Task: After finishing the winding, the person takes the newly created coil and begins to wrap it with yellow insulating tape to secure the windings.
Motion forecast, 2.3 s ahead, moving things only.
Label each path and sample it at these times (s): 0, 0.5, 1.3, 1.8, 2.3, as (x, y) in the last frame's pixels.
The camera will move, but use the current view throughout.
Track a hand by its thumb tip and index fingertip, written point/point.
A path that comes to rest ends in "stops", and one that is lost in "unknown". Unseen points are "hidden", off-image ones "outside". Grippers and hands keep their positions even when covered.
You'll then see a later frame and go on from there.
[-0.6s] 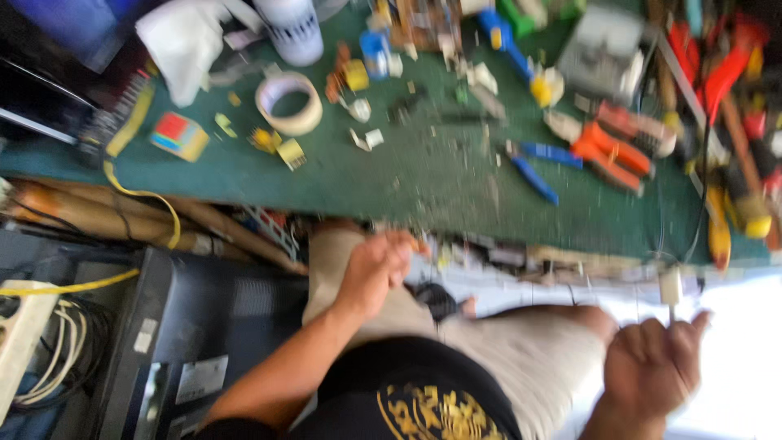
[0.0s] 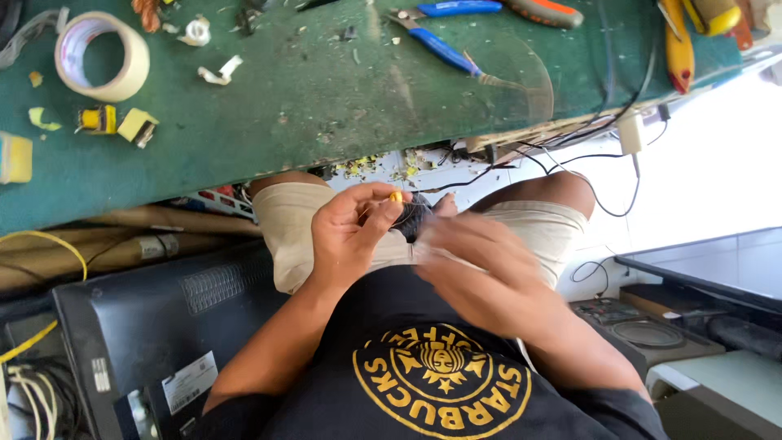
small yellow coil bobbin: (396, 197) (393, 207) (374, 201) (389, 197) (359, 193)
thin copper wire: (413, 226) (408, 214) (403, 212) (407, 219) (390, 219)
left hand: (392, 207)/(393, 193) (399, 215)/(398, 199) (381, 210)/(382, 192) (394, 207)/(391, 188) (364, 201)/(360, 183)
right hand: (442, 265)/(435, 255) (414, 219)/(411, 212) (430, 213)/(428, 205) (424, 226)/(426, 220) (422, 235)/(417, 228)

